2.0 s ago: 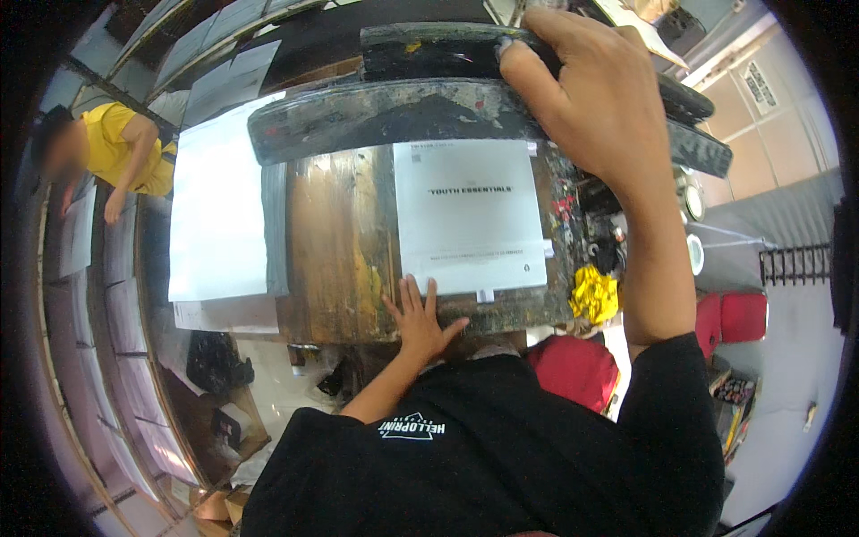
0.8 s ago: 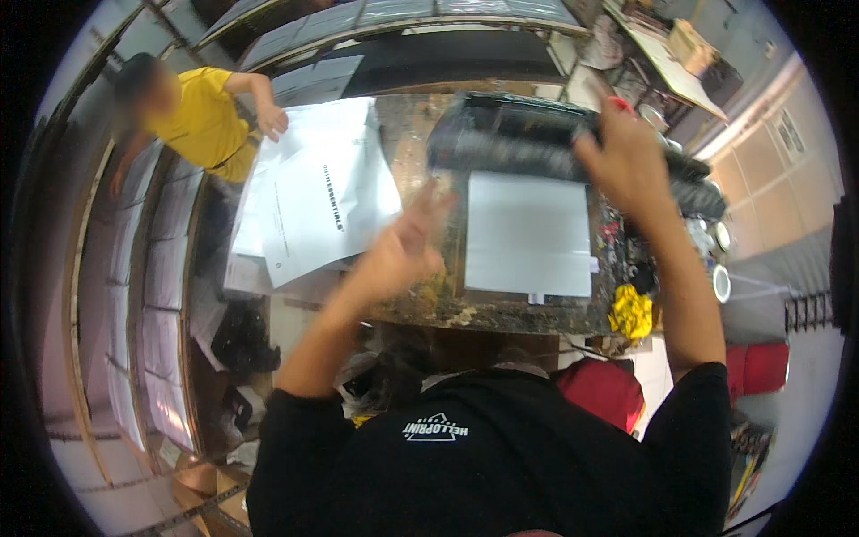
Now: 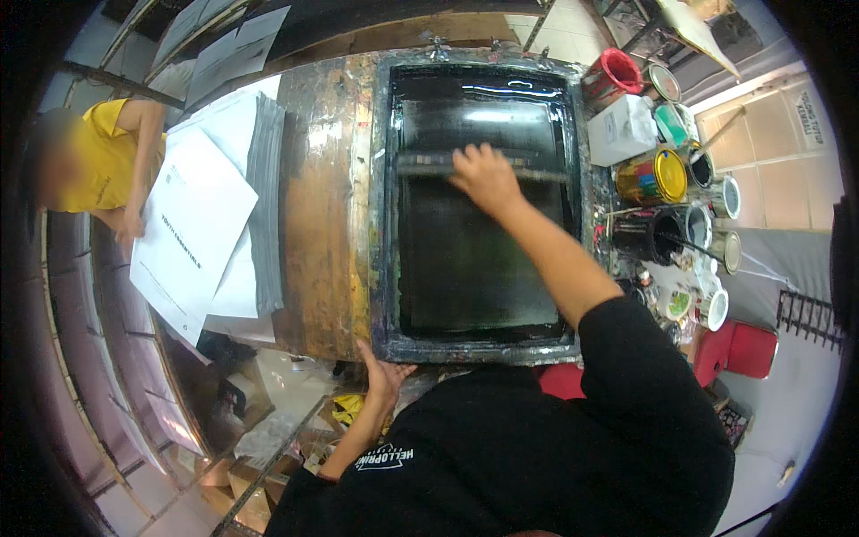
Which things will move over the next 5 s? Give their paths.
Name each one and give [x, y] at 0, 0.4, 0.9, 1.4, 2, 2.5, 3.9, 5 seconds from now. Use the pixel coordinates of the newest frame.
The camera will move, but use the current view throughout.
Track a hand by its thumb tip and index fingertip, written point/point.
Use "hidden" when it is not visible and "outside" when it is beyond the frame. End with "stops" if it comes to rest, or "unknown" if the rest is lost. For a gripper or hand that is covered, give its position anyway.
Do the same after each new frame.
black screen printing frame: [479, 208] [480, 219] [496, 268] [449, 290] [441, 42] [477, 189] [481, 212] [389, 209]
ink-stained squeegee: [481, 168] [486, 109] [515, 352] [616, 267] [649, 206] [669, 157] [489, 129] hidden
white mailer bag: [471, 328] [471, 328] [471, 328] [471, 328] [439, 227] [244, 242] [175, 308] hidden
left hand: [356, 338]/[386, 338] [345, 356]/[379, 344] [305, 371]/[378, 341] [463, 338]/[432, 293] [335, 292]/[319, 252] [215, 232]/[204, 204] [363, 352]/[399, 343] [475, 347]/[437, 296]
right hand: [455, 181]/[461, 159] [452, 115]/[464, 101] [478, 353]/[500, 329] [569, 275]/[636, 232] unknown

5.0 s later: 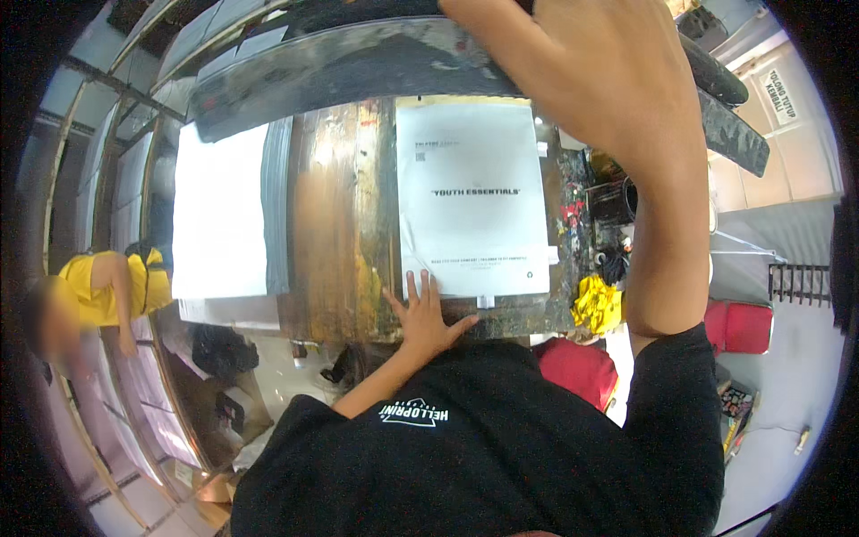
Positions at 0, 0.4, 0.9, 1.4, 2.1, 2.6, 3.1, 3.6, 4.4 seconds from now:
black screen printing frame: [429, 60] outside [451, 80] [480, 200] [476, 196] [483, 205] [438, 184] [444, 28] [438, 119]
ink-stained squeegee: hidden hidden [555, 35] [491, 301] [474, 92] [500, 285] [520, 141] [526, 116] [534, 79]
white mailer bag: [472, 201] [406, 203] [260, 219] [249, 273] [249, 273] [249, 273] [249, 273] [249, 273] hidden
white mailer bag: hidden [495, 214] [495, 214] [495, 214] [495, 214] [495, 214] [495, 214] [479, 187] [243, 239]
left hand: [474, 316]/[435, 271] [308, 264]/[293, 229] [222, 193]/[207, 181] [361, 301]/[406, 307] [358, 327]/[380, 333] [332, 328]/[393, 313] [461, 309]/[426, 265] [468, 271]/[443, 232] [204, 224]/[179, 212]
right hand: outside/[554, 33] outside [492, 16]/[541, 14] [462, 314]/[467, 293] [440, 95]/[449, 84] [461, 289]/[479, 266] [480, 137]/[534, 129] outside/[549, 13] [491, 86]/[520, 21]

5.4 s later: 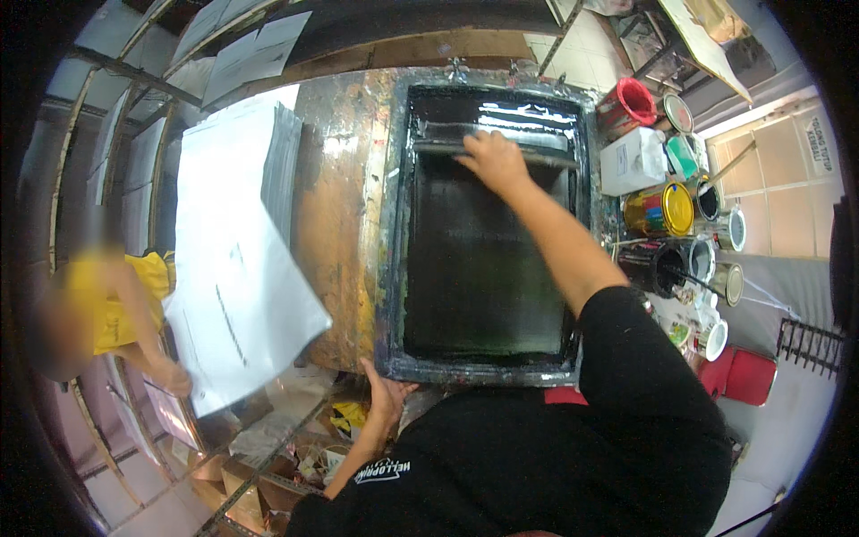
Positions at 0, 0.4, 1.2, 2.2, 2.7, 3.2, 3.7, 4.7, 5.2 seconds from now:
black screen printing frame: [490, 228] [489, 233] [451, 314] [414, 144] [451, 304] [490, 224] [491, 231] [441, 352] [413, 129]
ink-stained squeegee: [493, 153] [495, 170] [596, 292] [628, 44] [517, 344] [496, 310] [501, 113] [576, 341] [607, 312]
white mailer bag: [457, 334] [457, 334] [457, 334] [305, 246] [240, 279] [240, 279] [240, 279] [240, 279] hidden
white mailer bag: hidden hidden hidden [427, 360] [427, 360] [427, 360] [427, 360] [427, 360] [500, 270]
left hand: [361, 355]/[390, 355] [355, 370]/[386, 359] [461, 361]/[430, 314] [211, 289]/[198, 256] [342, 411]/[394, 335] [375, 344]/[408, 340] [360, 367]/[399, 359] [461, 357]/[433, 310] [470, 329]/[455, 295]
right hand: [460, 161]/[469, 144] [462, 177]/[474, 162] [522, 303]/[582, 225] [604, 81]/outside [498, 349]/[508, 308] [475, 323]/[473, 296] [465, 114]/[478, 102] [494, 355]/[578, 299] [668, 12]/[712, 113]

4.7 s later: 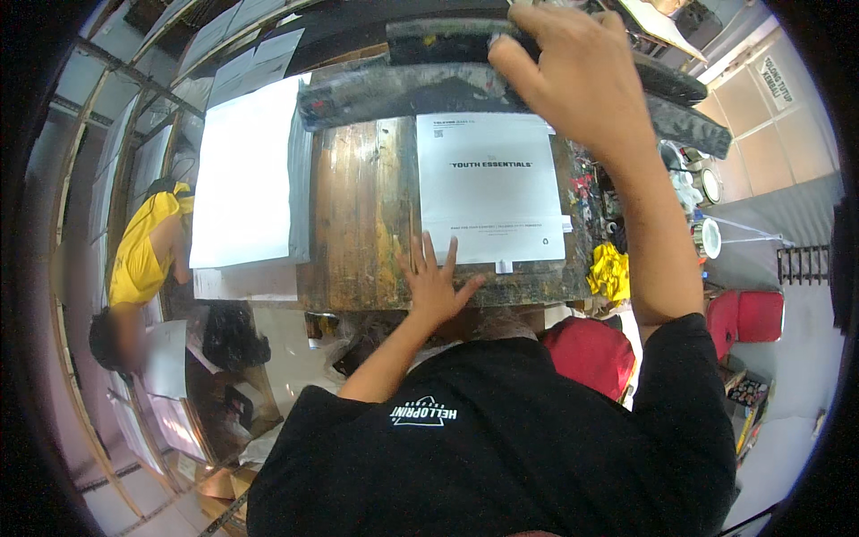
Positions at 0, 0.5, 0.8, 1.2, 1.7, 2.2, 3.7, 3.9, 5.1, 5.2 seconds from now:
black screen printing frame: [476, 89] outside outside [490, 58] [493, 171] [487, 178] [469, 43] [463, 2] [493, 173] [492, 174]
ink-stained squeegee: [544, 47] [552, 36] [557, 30] [564, 23] [504, 272] [483, 96] hidden hidden [510, 273] [507, 270]
white mailer bag: [490, 187] [502, 134] [392, 182] [298, 190] [292, 202] [292, 202] hidden hidden hidden hidden
white mailer bag: hidden [505, 175] [505, 175] [505, 175] hidden hidden [491, 184] [491, 168] [287, 174] [287, 174]
left hand: [479, 276]/[447, 235] [486, 227]/[468, 194] [279, 236]/[271, 202] [256, 163]/[236, 152] [387, 274]/[425, 285] [384, 293]/[412, 305] [489, 298]/[449, 254] [493, 253]/[470, 214] [386, 275]/[426, 288] [388, 274]/[423, 291]
right hand: [504, 43]/[539, 42] outside outside [523, 14]/[552, 5] [481, 292]/[484, 269] [456, 103]/[468, 96] outside/[545, 16] outside [487, 291]/[489, 267] [486, 288]/[485, 261]

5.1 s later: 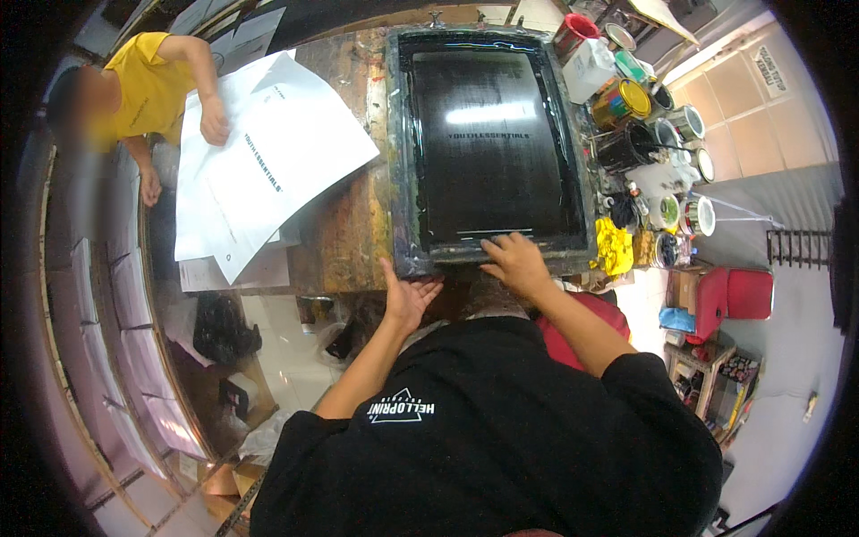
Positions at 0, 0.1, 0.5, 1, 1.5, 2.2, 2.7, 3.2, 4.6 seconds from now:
black screen printing frame: [486, 148] [484, 149] [479, 151] [483, 145] [506, 109] outside outside [480, 121] [487, 152]
ink-stained squeegee: [507, 248] [503, 245] [476, 90] [486, 116] [565, 110] hidden hidden [541, 124] [500, 163]
white mailer bag: hidden hidden hidden hidden [506, 213] [491, 132] [323, 167] [259, 224] [259, 224]
left hand: [380, 257]/[420, 268] [382, 256]/[416, 271] [379, 272]/[412, 282] [370, 277]/[408, 277] [300, 236]/[407, 175] [495, 216]/[465, 174] [217, 221]/[203, 194] [336, 263]/[386, 175] [365, 275]/[403, 269]
right hand: [484, 268]/[485, 244] [482, 265]/[480, 237] [449, 100]/[455, 85] [459, 121]/[470, 109] [516, 116]/[541, 94] outside outside [496, 126]/[511, 92] [468, 171]/[478, 152]

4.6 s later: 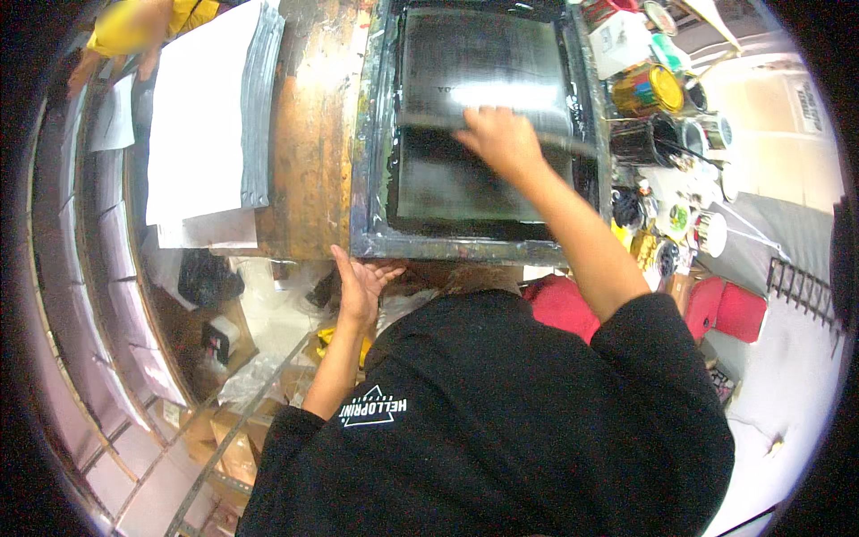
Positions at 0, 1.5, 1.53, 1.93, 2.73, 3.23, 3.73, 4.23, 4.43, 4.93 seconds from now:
black screen printing frame: [483, 118] outside outside outside [493, 43] [483, 107] [482, 113] [481, 116] [495, 125] [459, 20]
ink-stained squeegee: [497, 133] hidden hidden hidden [601, 34] [488, 222] [482, 15] [497, 136] [516, 195] hidden
white mailer bag: hidden [483, 120] [479, 118] [488, 85] [175, 69] stops
left hand: [328, 247]/[376, 237] [462, 256]/[424, 202] [466, 251]/[428, 197] [404, 132]/[393, 105] [296, 193]/[334, 106] [356, 219]/[398, 232] [350, 245]/[383, 251] [337, 248]/[390, 241] [279, 243]/[380, 228] [460, 243]/[425, 187]

